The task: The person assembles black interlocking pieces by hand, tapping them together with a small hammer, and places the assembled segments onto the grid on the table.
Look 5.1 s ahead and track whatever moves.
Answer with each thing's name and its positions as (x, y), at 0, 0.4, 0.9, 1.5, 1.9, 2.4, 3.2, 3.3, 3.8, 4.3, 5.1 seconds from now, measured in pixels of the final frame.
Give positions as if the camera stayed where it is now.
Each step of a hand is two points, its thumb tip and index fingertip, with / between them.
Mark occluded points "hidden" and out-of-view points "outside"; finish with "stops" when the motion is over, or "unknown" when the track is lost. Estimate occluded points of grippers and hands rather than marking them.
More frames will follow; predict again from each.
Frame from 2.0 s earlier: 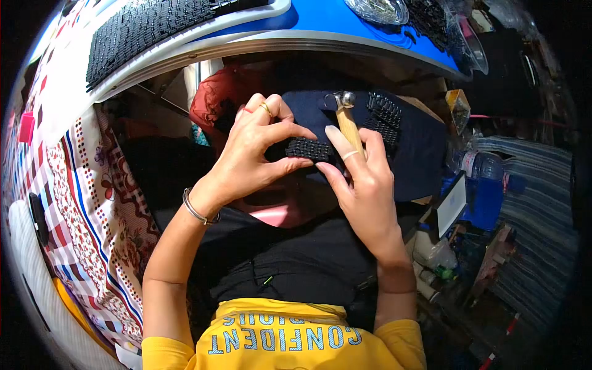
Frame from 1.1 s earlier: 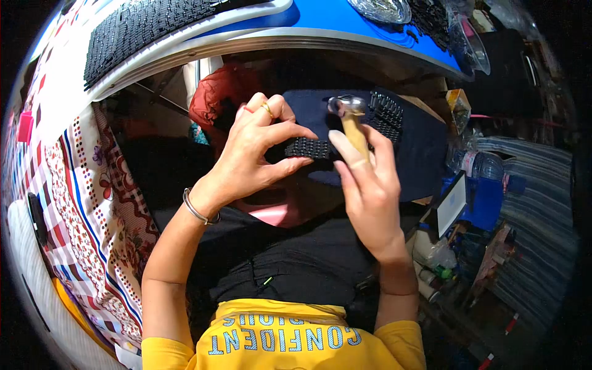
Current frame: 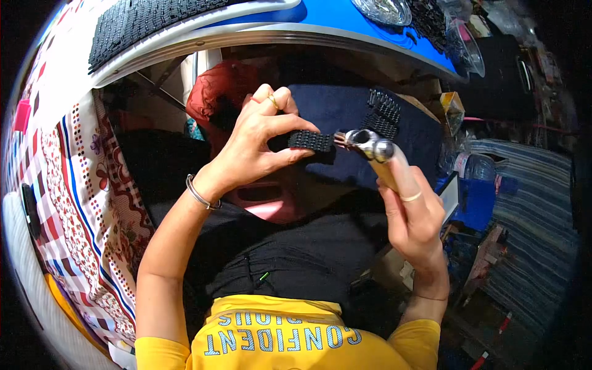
small ball-peen hammer with wooden handle: (384, 170) (370, 155) (362, 153) (371, 164) (354, 162) (348, 163) (359, 160) (358, 157) (354, 159) (362, 156) (342, 163)
right hand: (376, 191)/(374, 152) (380, 180)/(381, 135) (376, 180)/(370, 136) (370, 190)/(362, 147) (372, 188)/(368, 144) (372, 189)/(365, 142) (367, 185)/(356, 141) (370, 181)/(361, 137) (367, 183)/(358, 139) (367, 179)/(363, 130) (361, 187)/(348, 143)

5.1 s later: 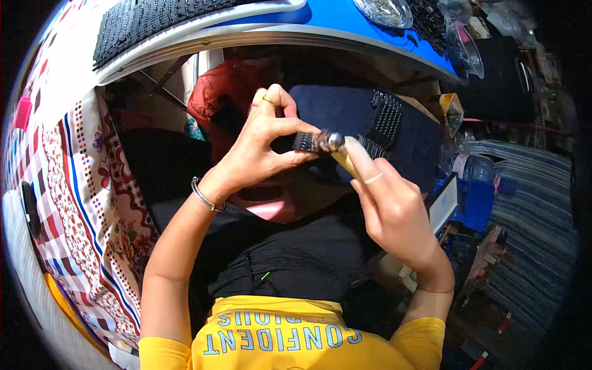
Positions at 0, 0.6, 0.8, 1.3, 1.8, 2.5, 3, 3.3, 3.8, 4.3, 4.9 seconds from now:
small ball-peen hammer with wooden handle: (345, 162) (349, 165) (337, 165) (337, 164) (341, 155) (340, 165) (343, 153) (348, 158) (305, 199) (323, 190) (377, 188)
bunch of black interlocking links: (311, 142) (310, 143) (308, 143) (308, 144) (311, 145) (308, 144) (311, 145) (310, 144) (312, 145) (296, 137) (310, 130)
left hand: (310, 158)/(317, 137) (307, 156)/(318, 136) (308, 158)/(317, 137) (306, 156)/(318, 136) (310, 159)/(316, 137) (308, 157)/(307, 140) (310, 159)/(314, 138) (311, 159)/(316, 137) (308, 160)/(317, 138) (298, 154)/(305, 134) (227, 112)/(225, 108)
right hand: (364, 186)/(351, 142) (361, 189)/(350, 149) (360, 191)/(346, 152) (361, 190)/(351, 149) (362, 183)/(353, 138) (357, 189)/(344, 148) (359, 179)/(351, 134) (358, 184)/(350, 146) (316, 205)/(317, 187) (325, 205)/(327, 179) (365, 203)/(377, 180)

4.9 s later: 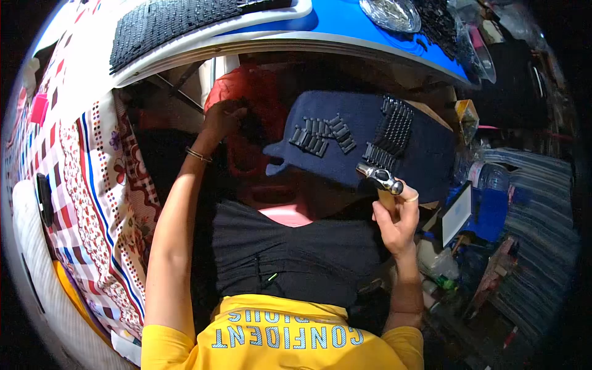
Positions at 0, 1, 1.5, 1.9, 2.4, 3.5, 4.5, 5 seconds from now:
small ball-peen hammer with wooden handle: (386, 194) (391, 190) (391, 192) (391, 190) (391, 190) (390, 191) (420, 181) (417, 180)
bunch of black interlocking links: (320, 135) (314, 140) (304, 129) (296, 122) (296, 124) (256, 103) hidden hidden
left hand: (242, 116)/(240, 111) (309, 152)/(316, 128) (297, 135)/(297, 124) (278, 114)/(283, 120) (275, 116)/(282, 124) (255, 116)/(258, 106) (371, 160)/(376, 144) (375, 162)/(378, 154)
right hand: (373, 209)/(385, 186) (379, 204)/(390, 178) (378, 205)/(389, 178) (378, 204)/(390, 177) (378, 203)/(391, 176) (377, 205)/(388, 180) (411, 192)/(418, 174) (407, 191)/(413, 175)

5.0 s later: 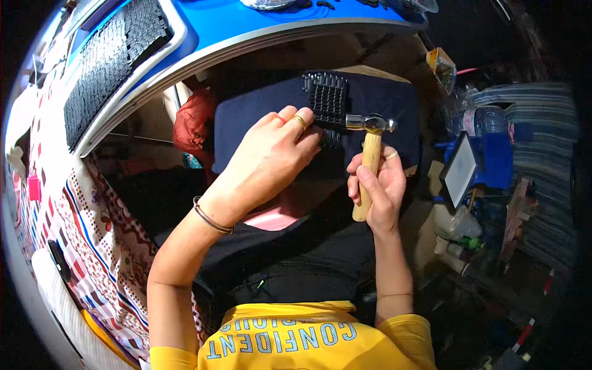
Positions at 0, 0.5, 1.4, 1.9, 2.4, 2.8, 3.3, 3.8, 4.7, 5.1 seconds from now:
small ball-peen hammer with wooden handle: (371, 152) (371, 152) (372, 151) (345, 153) (267, 104) (267, 104) (267, 102) (263, 104) (261, 116) (262, 116)
bunch of black interlocking links: (323, 131) (324, 115) (327, 123) (242, 144) (243, 144) (242, 144) (245, 144) (243, 144) (244, 152) (246, 152)
left hand: (311, 148)/(310, 139) (313, 130)/(319, 106) (315, 136)/(323, 114) (238, 157)/(243, 131) (234, 160)/(233, 130) (235, 164)/(226, 128) (234, 164)/(233, 133) (230, 162)/(229, 132) (232, 166)/(232, 141) (243, 165)/(242, 138)

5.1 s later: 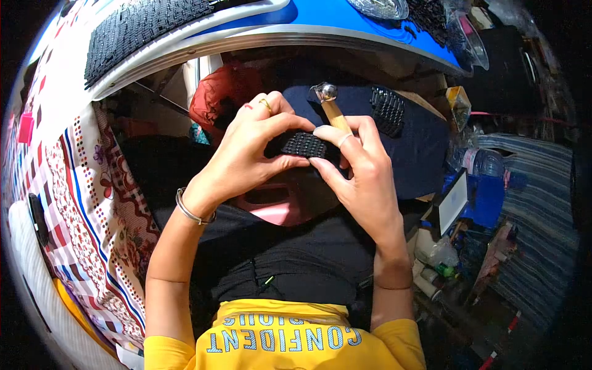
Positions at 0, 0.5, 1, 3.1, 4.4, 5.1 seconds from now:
small ball-peen hammer with wooden handle: (335, 115) (360, 140) (362, 168) (373, 180) (352, 162) (360, 157)
right hand: (323, 161)/(319, 134) (347, 173)/(359, 126) (367, 193)/(366, 151) (368, 203)/(361, 158) (371, 188)/(367, 139) (364, 184)/(352, 137)

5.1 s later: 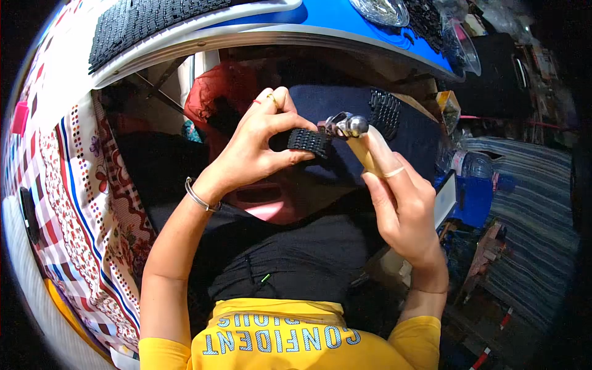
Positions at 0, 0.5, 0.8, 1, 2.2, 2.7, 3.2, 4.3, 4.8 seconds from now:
small ball-peen hammer with wooden handle: (363, 153) (364, 153) (360, 160) (357, 161) (340, 165) (344, 154) (341, 158) hidden (343, 156)
right hand: (365, 180)/(356, 134) (365, 183)/(356, 138) (365, 186)/(360, 140) (362, 189)/(352, 147) (361, 193)/(353, 151) (363, 184)/(357, 136) (361, 188)/(352, 141) unknown

